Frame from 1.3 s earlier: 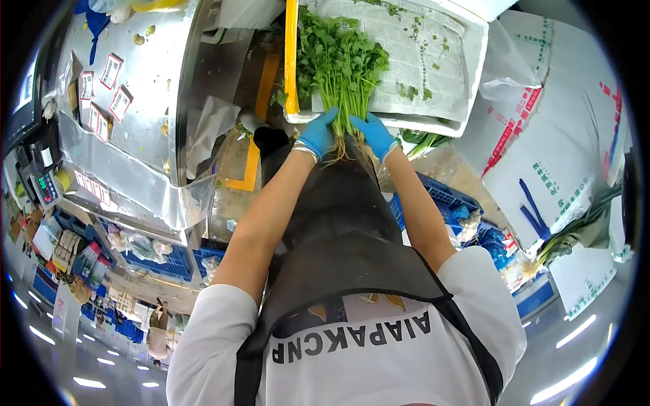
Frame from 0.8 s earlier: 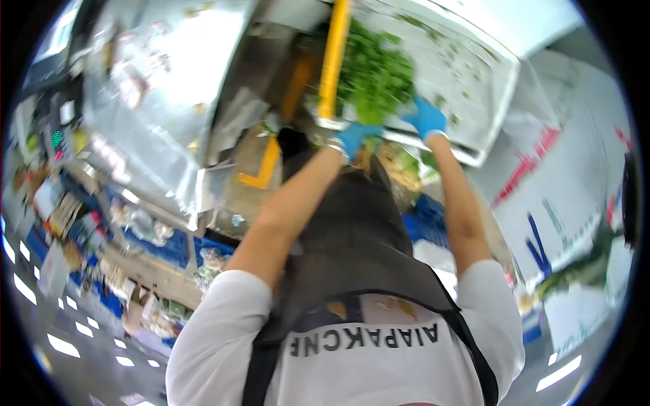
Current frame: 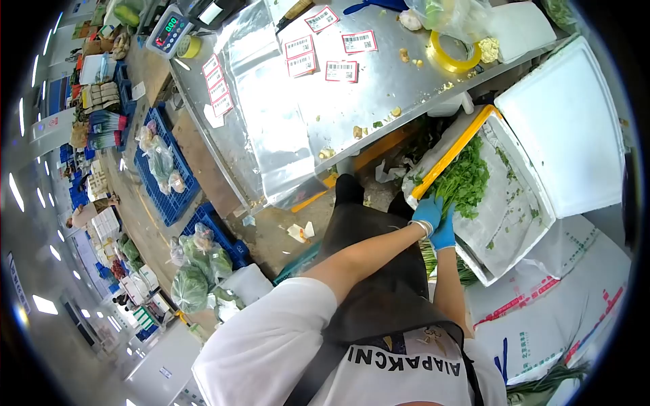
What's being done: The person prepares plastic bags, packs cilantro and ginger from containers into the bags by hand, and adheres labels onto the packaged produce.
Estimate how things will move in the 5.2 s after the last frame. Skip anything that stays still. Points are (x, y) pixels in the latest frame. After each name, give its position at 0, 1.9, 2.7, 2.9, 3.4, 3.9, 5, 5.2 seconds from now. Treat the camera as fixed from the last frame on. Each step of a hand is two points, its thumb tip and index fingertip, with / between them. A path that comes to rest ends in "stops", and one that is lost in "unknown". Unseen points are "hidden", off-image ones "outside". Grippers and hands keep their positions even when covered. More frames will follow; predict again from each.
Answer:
cilantro bunch: (459, 183) hidden (512, 186) (489, 195) stops
newspaper sheet with red heading: (505, 203) hidden (543, 144) stops
stack of clear flat bags: (266, 112) (266, 112) (266, 112) (266, 112) (269, 99) (239, 112) outside outside

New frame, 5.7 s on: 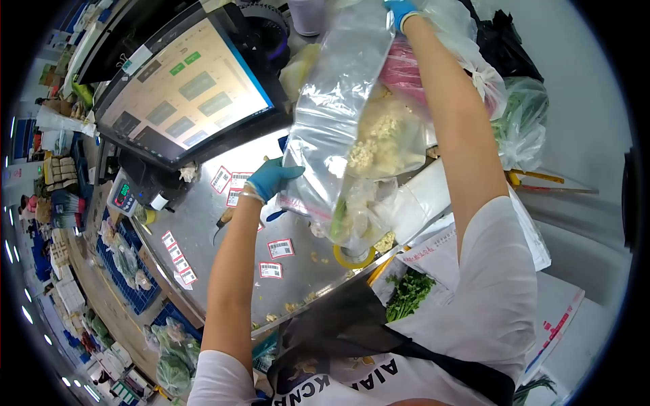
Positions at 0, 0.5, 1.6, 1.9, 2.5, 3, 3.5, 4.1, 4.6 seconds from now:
stack of clear flat bags: (333, 117) (311, 181) stops
translucent plastic carrier bag: hidden hidden (365, 245) (357, 275) (360, 240) (344, 303) (340, 322) (316, 343) (327, 358)
left hand: (299, 171)/(301, 168) (253, 219)/(244, 198) (285, 329)/(290, 323) (288, 328)/(291, 321) (334, 344)/(339, 338) (330, 334)/(326, 321) (328, 320)/(327, 315) (272, 343)/(269, 339) (310, 368)/(310, 360)
right hand: (396, 10)/(397, 13) (416, 125)/(402, 120) (352, 249)/(350, 249) (342, 300)/(342, 299) (354, 256)/(356, 254) (337, 336)/(339, 335) (309, 357)/(309, 356) (348, 349)/(351, 342) (391, 314)/(404, 311)

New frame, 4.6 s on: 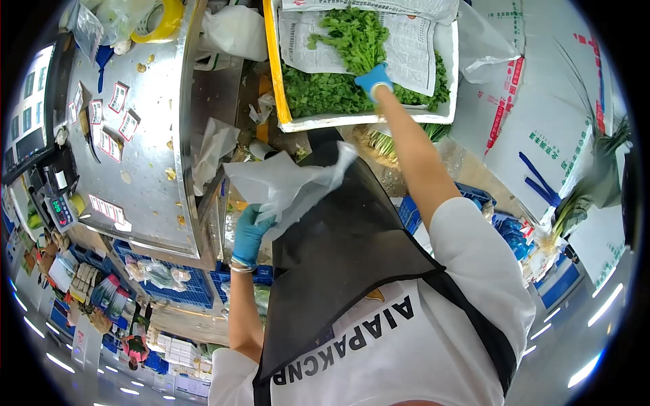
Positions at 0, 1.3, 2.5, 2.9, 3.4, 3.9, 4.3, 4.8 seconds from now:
cilantro bunch: (357, 45) (245, 258) (180, 268) stops
newspaper sheet with red heading: (376, 6) (376, 6) (376, 6) (376, 6) (376, 6) outside stops
damp newspaper sheet: (381, 49) (381, 49) (359, 46) (381, 28) (367, 36) (501, 45) (498, 31) (498, 31)
translucent plastic carrier bag: (286, 186) (230, 284) (174, 277) stops
left hand: (269, 217)/(264, 204) (199, 326)/(199, 318) (274, 201)/(257, 184) (298, 157)/(283, 143) (338, 24)/(340, 30) (321, 90)/(322, 83) (322, 104)/(324, 98) (325, 104)/(327, 100)
right hand: (355, 80)/(376, 70) (235, 270)/(226, 259) (354, 60)/(355, 49) (423, 11)/(417, 16) (389, 47)/(387, 44) (541, 28)/(540, 25) (432, 10)/(428, 6) (368, 12)/(378, 14)

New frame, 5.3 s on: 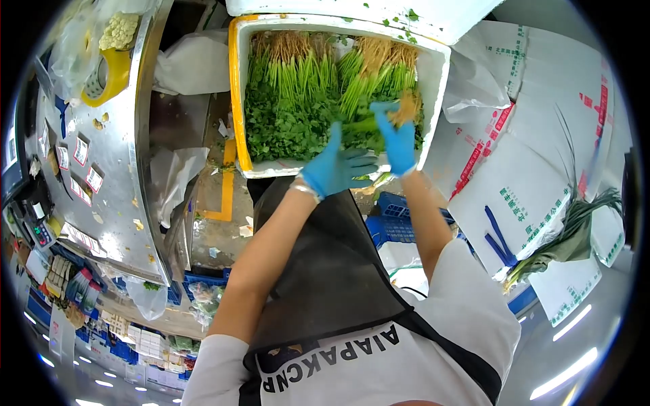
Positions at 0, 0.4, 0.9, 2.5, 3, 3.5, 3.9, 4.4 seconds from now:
cilantro bunch: (371, 127) (364, 167) (367, 168) (211, 208) (126, 319) (139, 329) (130, 321) (76, 282)
small cilantro bunch: hidden hidden hidden hidden hidden (149, 331) (147, 325) (121, 304)
left hand: (344, 128)/(370, 143) (374, 160)/(375, 161) (351, 159)/(364, 160) (245, 271)/(216, 249) (175, 343)/(153, 329) (158, 347)/(150, 337) (150, 340)/(147, 330) (143, 328)/(135, 317)
right hand: (376, 116)/(377, 107) (384, 154)/(386, 118) (378, 186)/(372, 176) (257, 271)/(253, 268) (161, 345)/(153, 333) (151, 340)/(151, 334) (148, 334)/(149, 329) (105, 296)/(100, 280)

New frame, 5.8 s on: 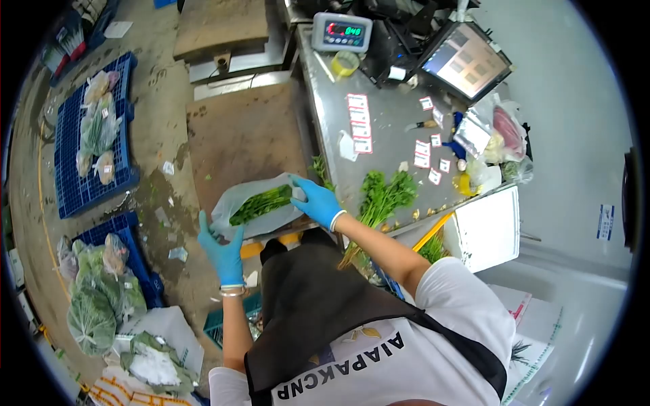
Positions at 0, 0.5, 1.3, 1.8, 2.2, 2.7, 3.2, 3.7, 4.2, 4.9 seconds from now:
translucent plastic carrier bag: (258, 206) (258, 208) (270, 207) (262, 207) (276, 212) (271, 215) (258, 218) (400, 249) (421, 200) (410, 199)
cilantro bunch: (262, 204) (262, 204) (262, 204) (262, 204) (262, 204) (272, 219) (249, 226) (413, 256) hidden hidden
small cilantro bunch: (381, 203) (381, 203) (381, 202) (253, 212) hidden hidden hidden hidden hidden hidden
left hand: (241, 230)/(204, 214) (236, 226)/(203, 216) (236, 220)/(207, 215) (228, 213)/(214, 195) (240, 232)/(197, 221) (234, 220)/(226, 219) (191, 252)/(200, 250) (360, 257)/(371, 238) (463, 216)/(456, 186) (434, 217)/(433, 185)
right hand: (294, 204)/(296, 175) (294, 191)/(295, 193) (366, 221)/(363, 217) (276, 203)/(272, 200) (323, 231)/(317, 219) (307, 226)/(304, 201) (343, 187)/(345, 182) (481, 227)/(457, 216) (449, 224)/(450, 217) (448, 205)/(434, 197)

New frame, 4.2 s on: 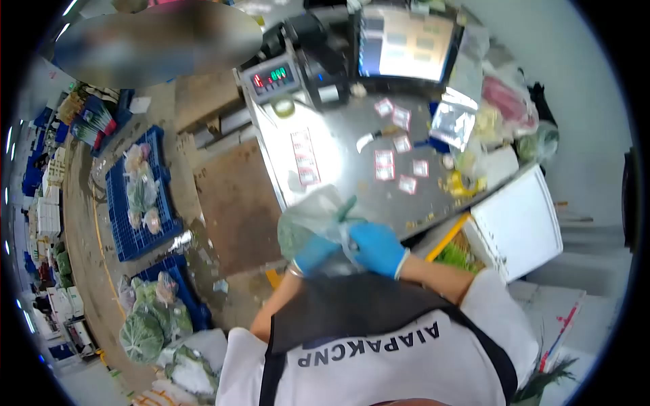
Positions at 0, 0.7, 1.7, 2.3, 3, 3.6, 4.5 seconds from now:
translucent plastic carrier bag: (317, 223) (330, 221) (355, 229) (355, 229) (355, 229) (355, 229) (334, 234)
red-bordered barcode label: (407, 185) (407, 185) (407, 184) (395, 185) (379, 197) (393, 183) hidden
left hand: (358, 235)/(353, 200) (341, 238)/(343, 203) (364, 198)/(365, 189) (380, 195)/(381, 194) (374, 199)/(375, 198) (320, 213)/(322, 211) (328, 249)/(329, 249)
right hand: (345, 246)/(351, 237) (357, 222)/(346, 216) (415, 184)/(423, 189) (402, 183)/(406, 189) (380, 202)/(380, 193) (406, 179)/(400, 182) (330, 228)/(327, 212)

